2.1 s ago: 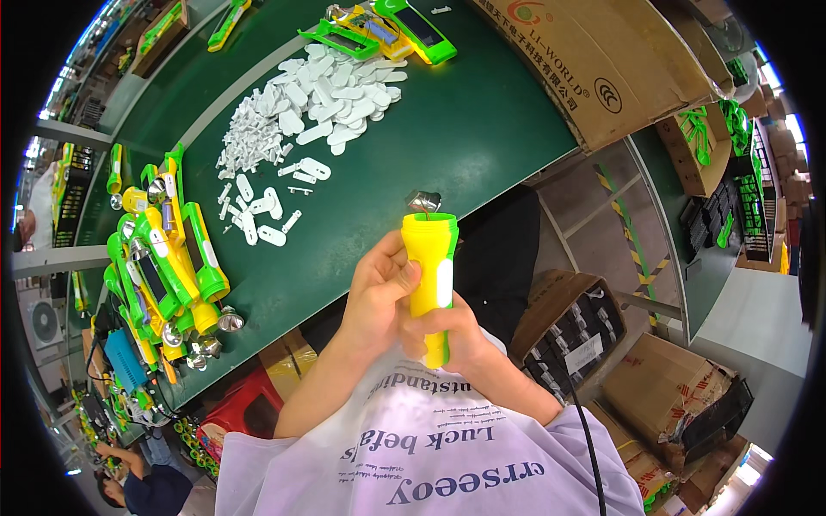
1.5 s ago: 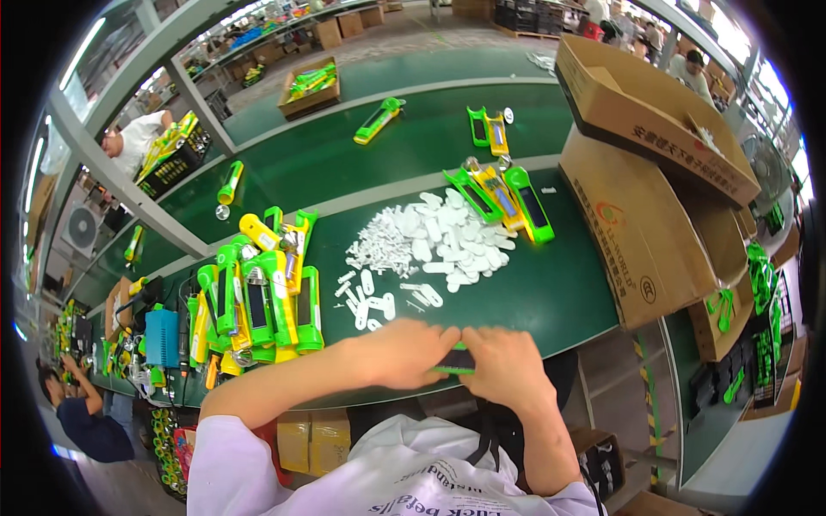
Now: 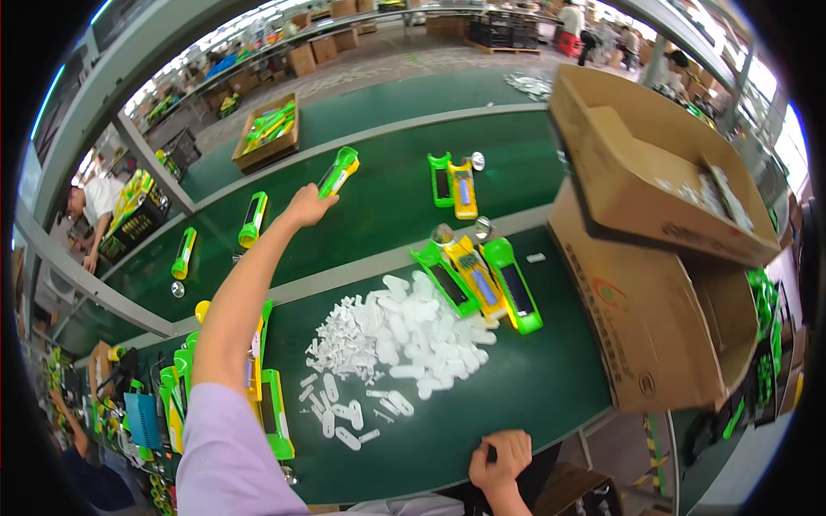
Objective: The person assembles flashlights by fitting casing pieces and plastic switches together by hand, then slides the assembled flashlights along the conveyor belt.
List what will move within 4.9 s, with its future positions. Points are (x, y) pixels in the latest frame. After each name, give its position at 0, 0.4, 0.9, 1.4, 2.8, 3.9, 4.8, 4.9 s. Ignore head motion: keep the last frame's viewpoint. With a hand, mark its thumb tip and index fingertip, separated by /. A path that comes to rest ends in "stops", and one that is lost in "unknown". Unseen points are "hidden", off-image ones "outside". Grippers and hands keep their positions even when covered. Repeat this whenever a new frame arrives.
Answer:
green and yellow flashlight: (338, 173) (425, 345) (453, 482) (440, 487) (438, 488) (478, 487) (496, 496) (499, 495)
left hand: (336, 201)/(316, 198) (391, 386)/(371, 353) (429, 495)/(427, 454) (416, 494)/(420, 453) (421, 498)/(421, 459) (480, 494)/(467, 475) (401, 363)/(400, 355) (398, 359)/(398, 355)
right hand: (488, 446)/(487, 443) (438, 456)/(445, 433) (448, 475)/(437, 455) (445, 475)/(427, 461) (446, 474)/(431, 462) (449, 489)/(473, 469) (470, 506)/(485, 478) (472, 505)/(487, 479)

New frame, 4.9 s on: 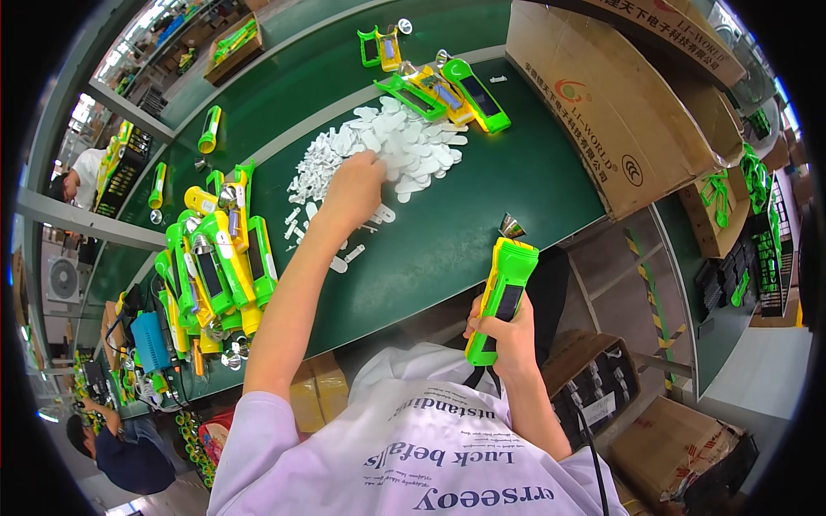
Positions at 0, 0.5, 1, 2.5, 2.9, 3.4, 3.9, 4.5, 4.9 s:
green and yellow flashlight: (501, 299) (490, 303) (489, 306) (483, 307) (480, 296) (481, 295) (482, 301) (451, 336) (443, 305)
white oval plastic plate: hidden (405, 253) (419, 262) (469, 294) (466, 293) (463, 303) hidden hidden hidden
left hand: (380, 177)/(379, 175) (396, 257)/(394, 241) (421, 276)/(421, 255) (482, 303)/(474, 290) (483, 298)/(470, 295) (487, 308)/(467, 297) (486, 319)/(463, 296) (456, 365)/(445, 305) (460, 295)/(445, 280)
right hand: (475, 324)/(487, 290) (467, 325)/(473, 287) (466, 332)/(472, 289) (460, 329)/(471, 286) (450, 322)/(467, 303) (454, 325)/(470, 303) (455, 329)/(466, 307) (473, 328)/(482, 321) (443, 336)/(460, 297)

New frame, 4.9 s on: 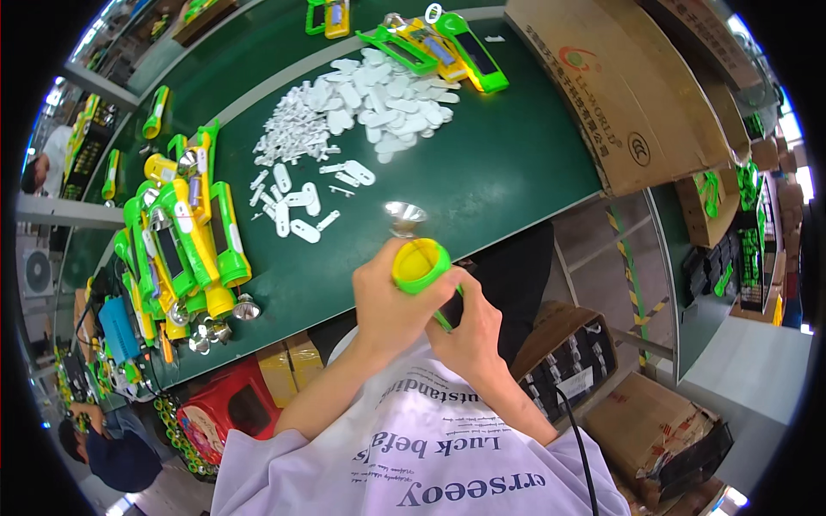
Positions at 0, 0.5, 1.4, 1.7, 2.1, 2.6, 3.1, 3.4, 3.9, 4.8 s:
green and yellow flashlight: (430, 281) (489, 288) (495, 296) (490, 293) (480, 303) (473, 306) (469, 306) (467, 306) (462, 306) (459, 304)
white oval plastic plate: hidden hidden hidden hidden hidden (494, 303) (491, 301) (489, 304) (480, 310) (477, 307)
small white plastic switch: hidden hidden (300, 160) (300, 164) (474, 300) (471, 297) (466, 299) (465, 294) (454, 293) hidden
left hand: (451, 272)/(432, 253) (308, 200)/(308, 191) (298, 166)/(293, 156) (305, 171)/(297, 172) (465, 307)/(461, 297) (465, 304)/(462, 294) (459, 302)/(455, 294) (464, 294)/(448, 282) (447, 296)/(430, 293) (460, 284)/(478, 269)
right hand: (428, 315)/(448, 272) (492, 321)/(469, 281) (501, 338)/(480, 293) (495, 339)/(470, 297) (480, 357)/(451, 313) (462, 365)/(438, 316) (461, 364)/(438, 320) (458, 359)/(438, 318) (448, 356)/(436, 317) (438, 346)/(438, 321)

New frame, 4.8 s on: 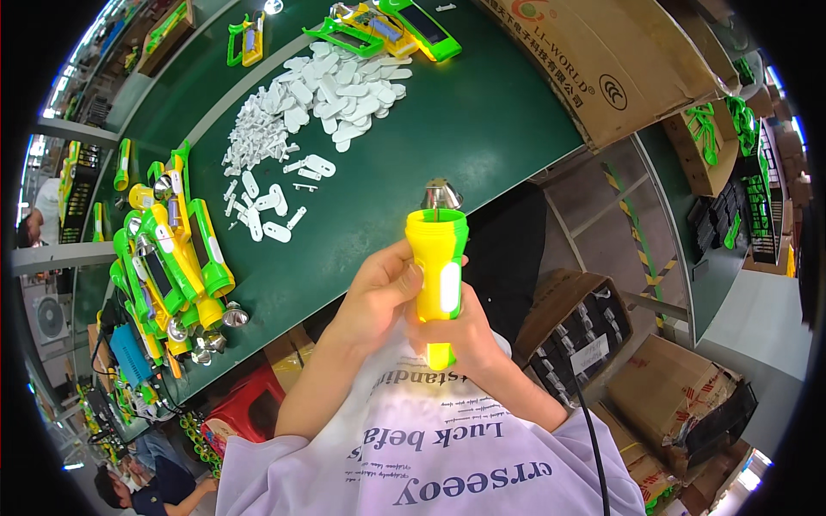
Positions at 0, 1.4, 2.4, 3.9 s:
green and yellow flashlight: (438, 285) (426, 289) (362, 257) (168, 90)
open green and yellow flashlight casing: (245, 43) (245, 43) (245, 43) (235, 63)
left hand: (421, 264)/(448, 246) (407, 262)/(433, 254) (336, 296)/(315, 246) (248, 48)/(212, 56)
right hand: (413, 332)/(411, 305) (406, 333)/(403, 309) (386, 267)/(368, 231) (414, 233)/(407, 225)

